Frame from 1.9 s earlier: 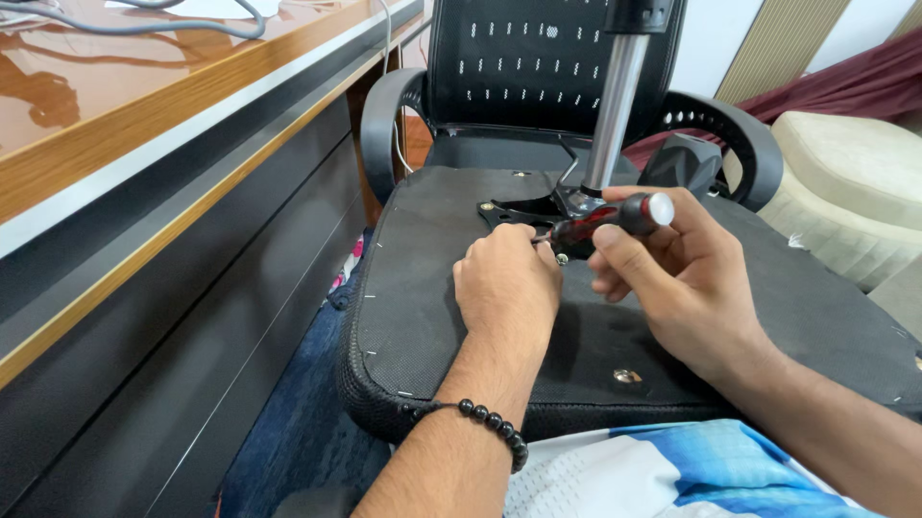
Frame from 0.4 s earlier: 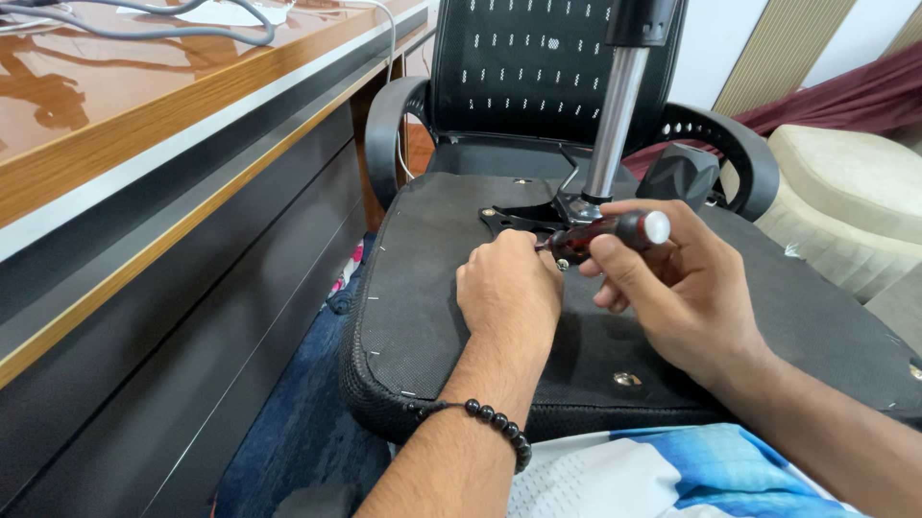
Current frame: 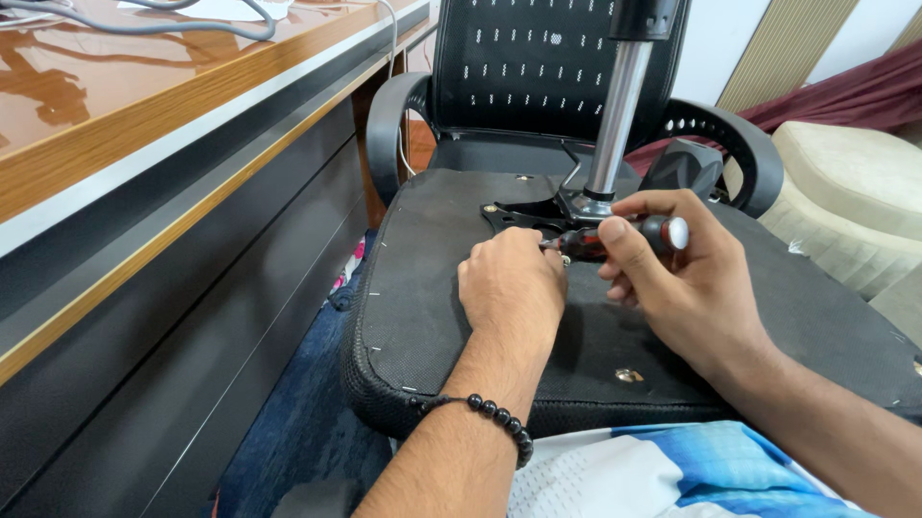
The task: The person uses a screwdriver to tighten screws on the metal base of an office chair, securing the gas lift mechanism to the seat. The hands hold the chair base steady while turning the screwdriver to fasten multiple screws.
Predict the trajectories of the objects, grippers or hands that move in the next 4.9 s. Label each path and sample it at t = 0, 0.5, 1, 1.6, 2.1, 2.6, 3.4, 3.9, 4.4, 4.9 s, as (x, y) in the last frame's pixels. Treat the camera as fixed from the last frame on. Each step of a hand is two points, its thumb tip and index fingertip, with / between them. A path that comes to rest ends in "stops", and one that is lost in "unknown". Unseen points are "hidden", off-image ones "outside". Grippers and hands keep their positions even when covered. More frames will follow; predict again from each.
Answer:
red and black screwdriver: (599, 240) (611, 234) (614, 230) (615, 229) (616, 228) (604, 237) stops
left hand: (554, 249)/(541, 260) (557, 247)/(549, 259) (563, 245)/(543, 244) (557, 244)/(546, 247) (558, 246)/(540, 247) (553, 243)/(541, 249) (552, 245)/(542, 260) (553, 244)/(544, 261) (554, 247)/(542, 262) (561, 245)/(545, 235)
right hand: (614, 233)/(619, 219) (637, 218)/(645, 213) (643, 211)/(649, 211) (646, 213)/(648, 208) (646, 212)/(650, 204) (628, 234)/(631, 205) (629, 224)/(658, 227) (632, 220)/(657, 222) (628, 219)/(664, 224) (621, 220)/(651, 230)

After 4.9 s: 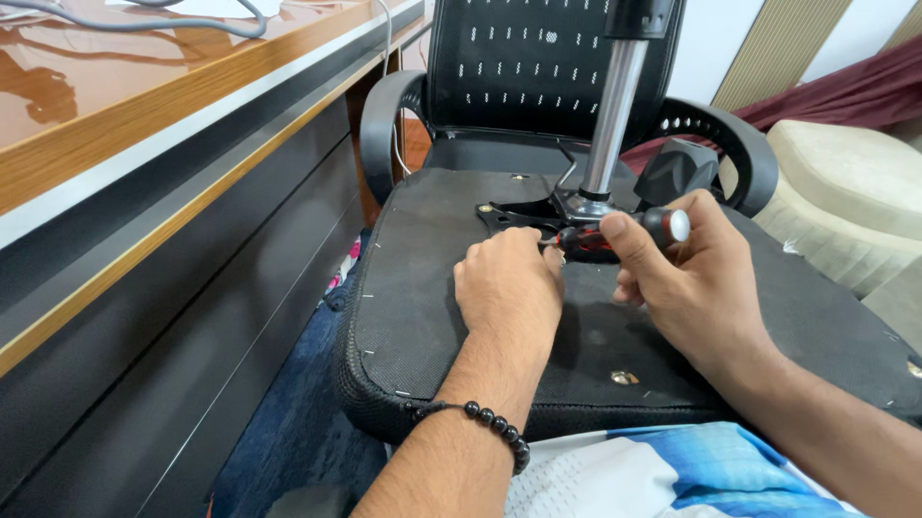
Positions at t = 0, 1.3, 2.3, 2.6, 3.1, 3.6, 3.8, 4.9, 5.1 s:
red and black screwdriver: (599, 237) (603, 236) (616, 228) (619, 227) (616, 231) stops
left hand: (556, 246)/(540, 237) (553, 251)/(540, 254) (557, 250)/(539, 262) (557, 251)/(537, 258) (553, 249)/(538, 255) (555, 247)/(537, 250) stops
right hand: (616, 222)/(646, 232) (622, 221)/(632, 216) (673, 192)/(673, 156) (655, 216)/(658, 173) (652, 229)/(654, 172) (651, 227)/(657, 173) (646, 235)/(651, 175) (638, 213)/(650, 204) (637, 224)/(650, 188)

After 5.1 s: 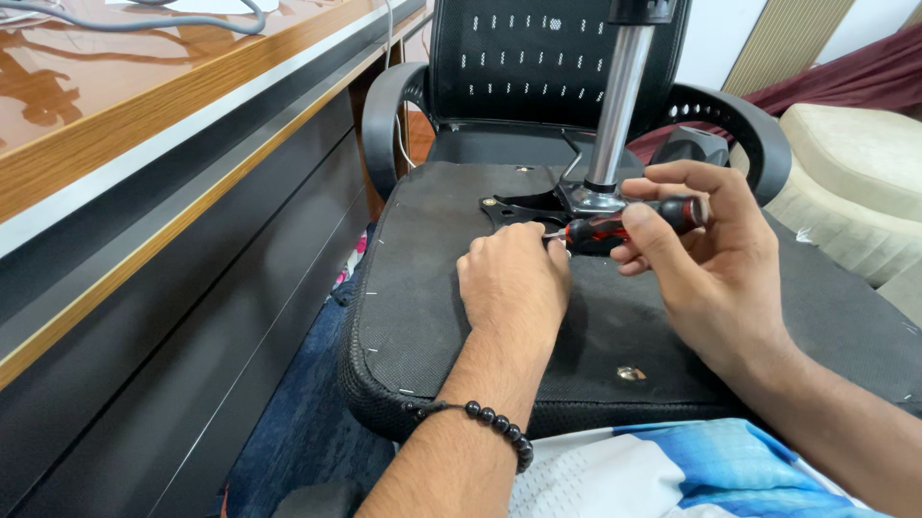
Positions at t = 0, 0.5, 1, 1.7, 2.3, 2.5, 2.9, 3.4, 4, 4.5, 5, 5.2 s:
left hand: (558, 242)/(540, 242) (561, 243)/(540, 237) (560, 244)/(541, 236) (557, 242)/(537, 260) (559, 246)/(540, 266) (559, 243)/(538, 260) (559, 243)/(541, 252) (557, 246)/(541, 262) (555, 243)/(544, 257) stops
right hand: (642, 219)/(654, 182) (651, 202)/(658, 177) (660, 200)/(660, 179) (645, 218)/(653, 177) (645, 219)/(655, 180) (639, 233)/(642, 189) (645, 216)/(651, 187) (640, 214)/(645, 195) (642, 212)/(649, 184) (648, 199)/(663, 192) (657, 193)/(663, 195) (651, 218)/(662, 181)

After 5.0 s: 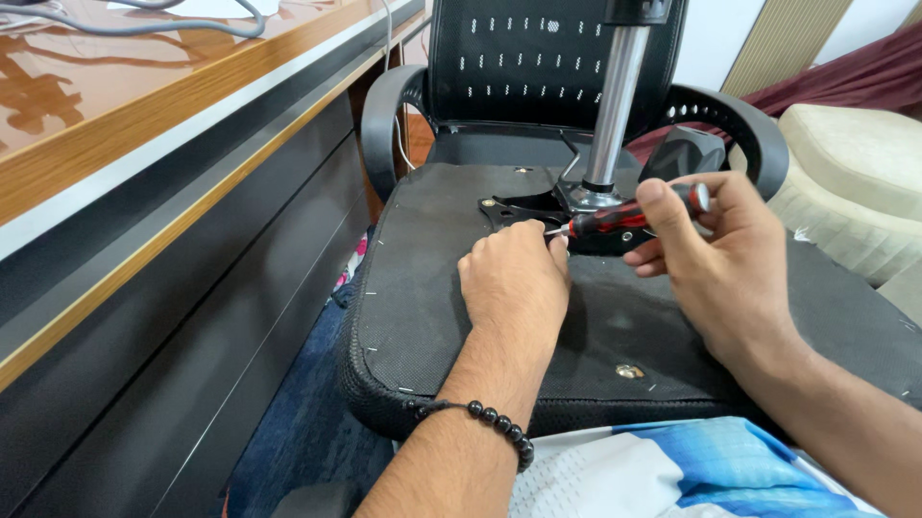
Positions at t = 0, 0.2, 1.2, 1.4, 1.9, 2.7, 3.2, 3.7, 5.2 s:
right hand: (654, 192)/(660, 194) (648, 217)/(658, 180) (653, 199)/(669, 183) (654, 212)/(655, 172) (642, 208)/(662, 189) (657, 208)/(665, 171) (662, 210)/(668, 172) (660, 210)/(668, 172) (667, 194)/(666, 171)

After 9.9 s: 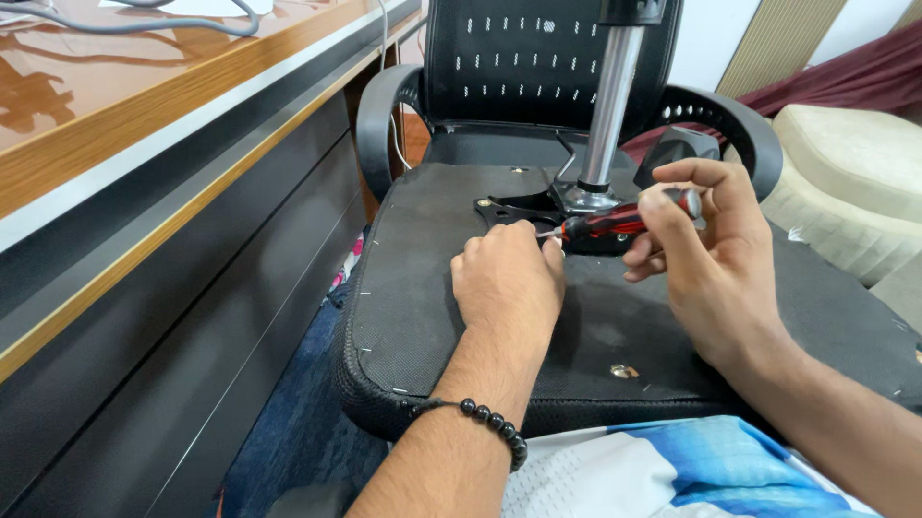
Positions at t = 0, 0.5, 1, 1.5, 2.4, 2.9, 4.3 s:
right hand: (655, 200)/(660, 179) (653, 192)/(667, 182) (643, 195)/(659, 174) (651, 203)/(666, 158) (653, 215)/(649, 182) (642, 224)/(636, 186) (652, 189)/(650, 198)

